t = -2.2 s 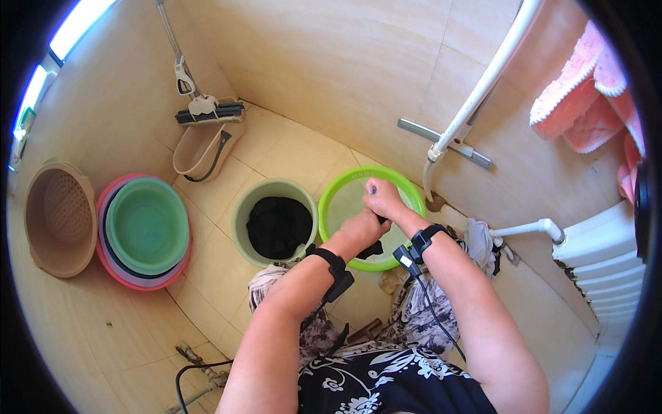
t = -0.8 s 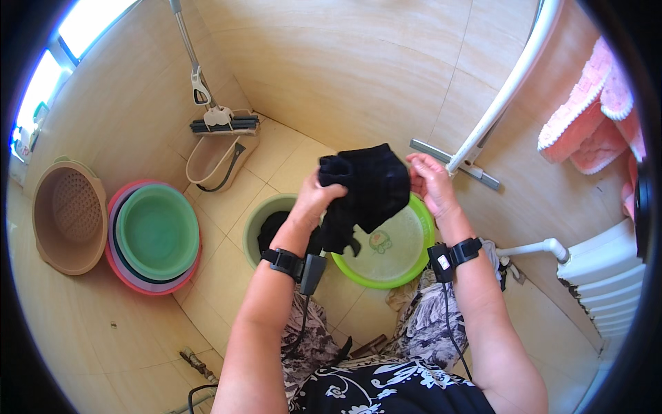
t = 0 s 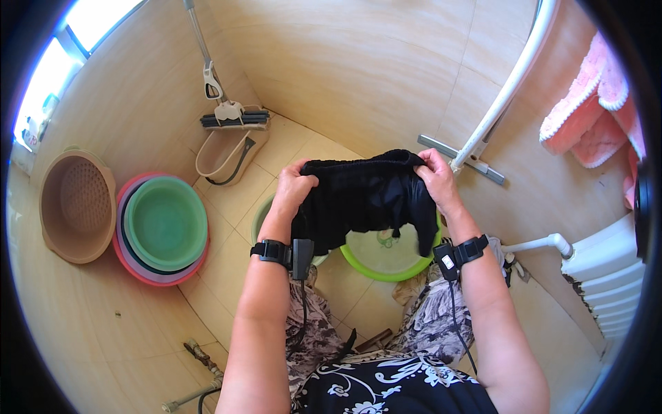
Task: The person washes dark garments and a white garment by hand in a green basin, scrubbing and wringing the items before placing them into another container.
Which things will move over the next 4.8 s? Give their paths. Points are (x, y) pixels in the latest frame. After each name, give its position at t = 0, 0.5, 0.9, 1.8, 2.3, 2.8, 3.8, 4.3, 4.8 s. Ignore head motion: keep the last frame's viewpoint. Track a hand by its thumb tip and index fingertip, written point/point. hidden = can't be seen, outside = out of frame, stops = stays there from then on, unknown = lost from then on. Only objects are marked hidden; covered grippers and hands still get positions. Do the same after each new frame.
black shorts: (364, 197) (361, 189) (352, 204) (366, 215) (381, 221) (358, 194) (299, 235) (288, 226) (288, 226)
left hand: (316, 179)/(323, 162) (312, 160)/(307, 152) (321, 179)/(313, 169) (364, 187)/(342, 169) (350, 190)/(352, 173) (343, 191)/(327, 172) (299, 220)/(296, 208) (423, 212)/(427, 197) (451, 234)/(461, 218)
right hand: (414, 164)/(414, 156) (413, 161)/(416, 156) (406, 175)/(406, 169) (378, 202)/(366, 190) (391, 183)/(382, 167) (373, 191)/(381, 168) (357, 217)/(358, 205) (438, 197)/(434, 200) (465, 256)/(464, 258)

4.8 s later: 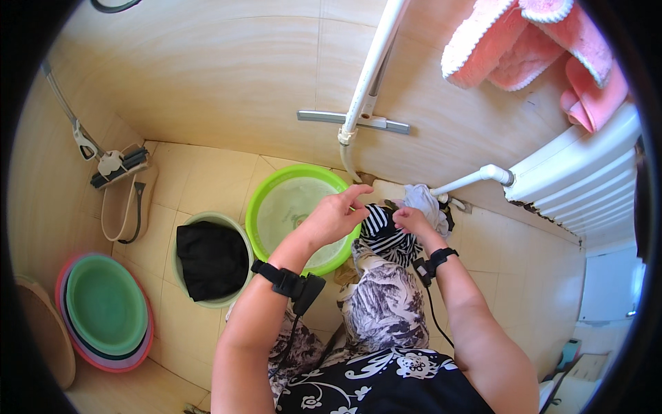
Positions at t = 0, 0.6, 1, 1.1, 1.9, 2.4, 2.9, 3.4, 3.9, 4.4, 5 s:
white garment: (422, 204) (422, 204) (411, 205) (424, 205) (338, 189) (267, 211) (255, 214) (277, 238) (269, 244) (284, 241) (295, 213)
left hand: (364, 210)/(369, 188) (396, 219)/(411, 201) (391, 220)/(401, 206) (400, 220)/(410, 206) (340, 176)/(346, 156) (271, 204)/(271, 183) (217, 190)/(209, 179) (240, 180)/(251, 181) (237, 190)/(238, 183) (250, 208)/(251, 206) (292, 237)/(277, 224)
right hand: (393, 214)/(393, 215) (409, 220)/(412, 216) (406, 219)/(416, 214) (417, 222)/(422, 219) (381, 148)/(371, 153) (295, 154)/(294, 152) (301, 144)/(311, 139) (290, 176)/(298, 161) (305, 149)/(311, 150) (309, 179)/(307, 169) (322, 219)/(310, 196)

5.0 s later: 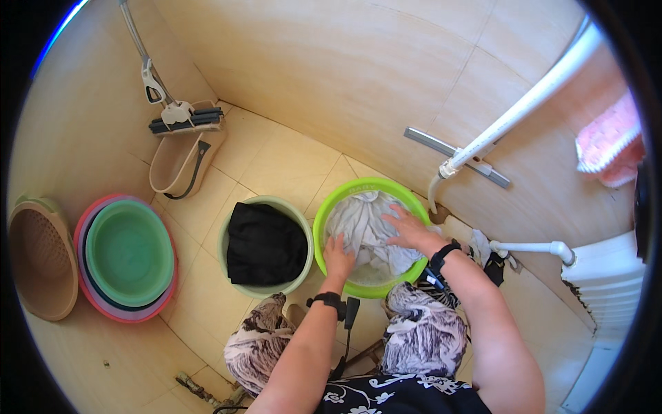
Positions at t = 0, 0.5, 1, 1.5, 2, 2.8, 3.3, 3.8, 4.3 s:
white garment: (368, 230) (363, 246) (362, 255) (375, 256) (358, 250) (357, 245) (360, 238) (362, 245) (360, 249)
left hand: (351, 249)/(340, 231) (342, 244)/(333, 234) (338, 232)/(349, 230) (360, 225)/(361, 232) (344, 240)/(335, 234) (347, 224)/(357, 227) (342, 230)/(345, 228) (340, 224)/(353, 222) (344, 228)/(355, 230)
right hand: (389, 241)/(383, 214) (383, 245)/(388, 229) (363, 268)/(354, 257) (380, 236)/(382, 240) (371, 247)/(370, 229) (350, 249)/(353, 244) (378, 238)/(386, 224) (359, 249)/(352, 232) (351, 235)/(355, 231)

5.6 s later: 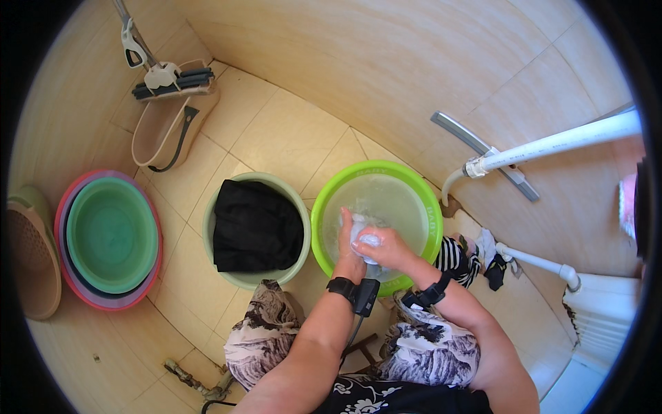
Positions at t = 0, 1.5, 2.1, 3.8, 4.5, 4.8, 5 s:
white garment: (364, 238) (365, 234) (375, 226) (364, 231) (362, 221) (375, 228) (371, 233)
left hand: (347, 209)/(366, 213) (357, 210)/(367, 214) (348, 216)/(354, 217) (349, 207)/(363, 206) (349, 218)/(349, 216) (347, 211)/(351, 208) (347, 203)/(365, 203)
right hand: (356, 247)/(357, 238) (359, 229)/(364, 226) (396, 228)/(399, 209) (363, 245)/(358, 232) (380, 217)/(387, 204) (382, 221)/(383, 203) (369, 248)/(364, 229)

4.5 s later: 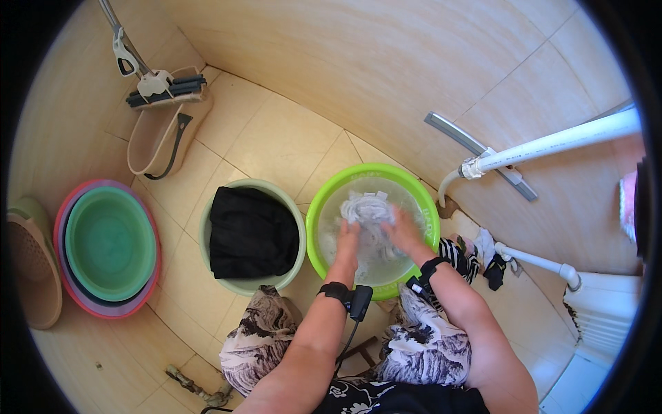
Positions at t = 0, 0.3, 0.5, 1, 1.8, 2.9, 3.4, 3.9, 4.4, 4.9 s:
white garment: (369, 223) (382, 230) (378, 235) (380, 235) (396, 215) (393, 217) (407, 230) (377, 233) (378, 235) (371, 227)
left hand: (355, 219)/(356, 217) (353, 212)/(358, 209) (354, 204)/(372, 204) (366, 206)/(375, 209) (368, 201)/(368, 199) (389, 217)/(386, 202) (385, 240)/(381, 224) (361, 220)/(348, 203) (356, 219)/(349, 216) (361, 214)/(370, 212)
right hand: (387, 218)/(394, 205) (388, 223)/(390, 204) (375, 250)/(370, 231) (381, 219)/(386, 217) (402, 209)/(397, 194) (386, 237)/(396, 206) (436, 209)/(430, 212) (397, 233)/(404, 209) (389, 230)/(390, 211) (364, 238)/(369, 236)

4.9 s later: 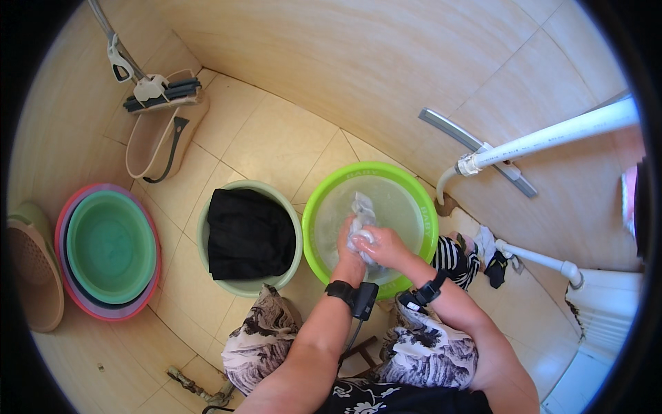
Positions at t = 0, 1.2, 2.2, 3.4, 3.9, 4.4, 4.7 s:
white garment: (362, 228) (370, 239) (370, 238) (382, 262) (392, 251) (400, 257) (401, 248)
left hand: (352, 215)/(360, 213) (355, 212)/(370, 211) (359, 243)/(349, 230) (359, 205)/(342, 196) (346, 204)/(340, 191) (382, 217)/(374, 198) (377, 252)/(368, 223)
right hand: (355, 239)/(360, 237) (364, 250)/(361, 238) (369, 229)/(375, 206) (457, 204)/(456, 192) (473, 203)/(475, 183) (457, 214)/(462, 205) (437, 208)/(438, 184)

